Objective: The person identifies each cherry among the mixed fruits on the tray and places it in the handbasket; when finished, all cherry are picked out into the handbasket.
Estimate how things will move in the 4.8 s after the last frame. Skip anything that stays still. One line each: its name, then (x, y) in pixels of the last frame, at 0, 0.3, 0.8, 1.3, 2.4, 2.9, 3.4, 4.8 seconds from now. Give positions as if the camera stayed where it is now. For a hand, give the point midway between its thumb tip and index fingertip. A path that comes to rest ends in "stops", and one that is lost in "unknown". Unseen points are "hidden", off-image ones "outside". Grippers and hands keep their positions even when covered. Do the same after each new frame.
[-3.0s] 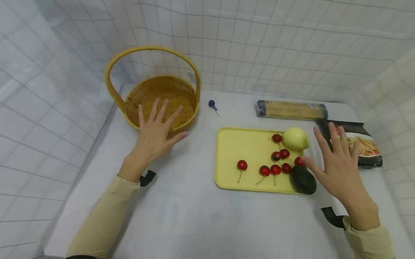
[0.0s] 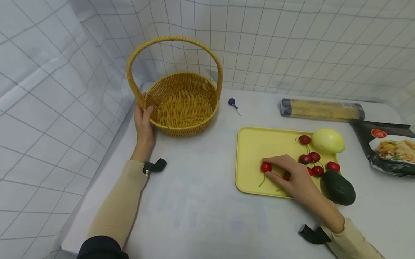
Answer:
red cherry: (266, 167) (266, 167) (262, 161) (229, 137) (204, 114) (180, 92) stops
right hand: (259, 167) (259, 168) (255, 162) (221, 137) (203, 110) (207, 108) (207, 110) (199, 113)

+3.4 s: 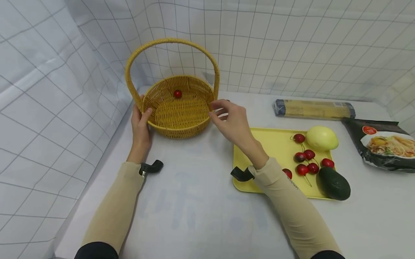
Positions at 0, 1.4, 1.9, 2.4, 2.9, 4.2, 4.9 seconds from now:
right hand: (204, 110) (197, 114) (201, 112) (206, 109) (219, 123) (277, 168) (272, 177)

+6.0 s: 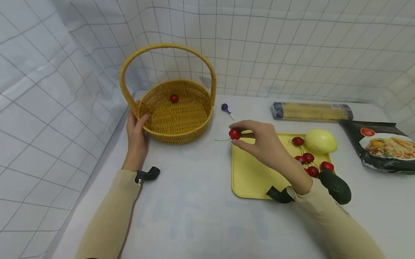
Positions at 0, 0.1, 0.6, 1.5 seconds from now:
red cherry: (235, 134) (229, 129) (203, 117) (191, 107)
right hand: (225, 135) (219, 131) (195, 118) (195, 117)

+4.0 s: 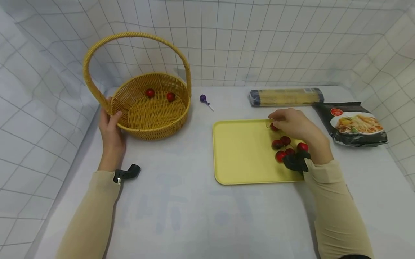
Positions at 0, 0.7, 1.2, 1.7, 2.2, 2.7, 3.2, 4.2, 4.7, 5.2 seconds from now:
yellow wicker handbasket: (150, 105) (151, 105) (151, 105) (151, 105) (155, 106) (163, 107) stops
dark red cherry: (274, 127) (260, 129) (249, 132) (242, 133) (241, 133) (241, 126) (227, 115) (191, 110) stops
left hand: (109, 104) (109, 104) (109, 104) (109, 104) (115, 106) (121, 108) stops
right hand: (264, 121) (254, 127) (240, 131) (233, 135) (232, 134) (231, 127) (218, 116) (191, 113) (218, 121) (247, 134)

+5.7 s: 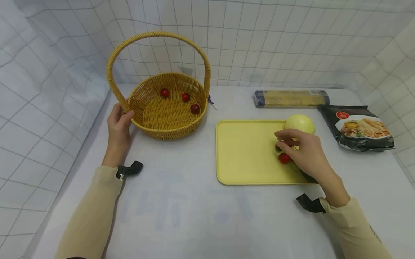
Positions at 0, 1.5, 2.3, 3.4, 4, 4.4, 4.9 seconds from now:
red cherry with dark patch: (279, 147) (274, 149) (236, 129) (176, 122) (145, 108) stops
right hand: (270, 139) (265, 149) (226, 129) (166, 120) (163, 125) (163, 128) (177, 137)

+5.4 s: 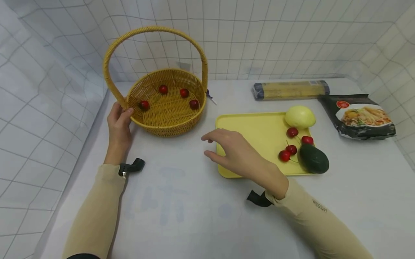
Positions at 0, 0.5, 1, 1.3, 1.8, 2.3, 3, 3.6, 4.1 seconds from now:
bright red cherry: (307, 140) (307, 140) (307, 140) (307, 140) (307, 140) (307, 140) (307, 140) (313, 137) (319, 130)
right hand: (198, 147) (217, 154) (260, 143) (287, 132) (306, 131) (303, 139) (300, 141) (305, 137) (310, 131)

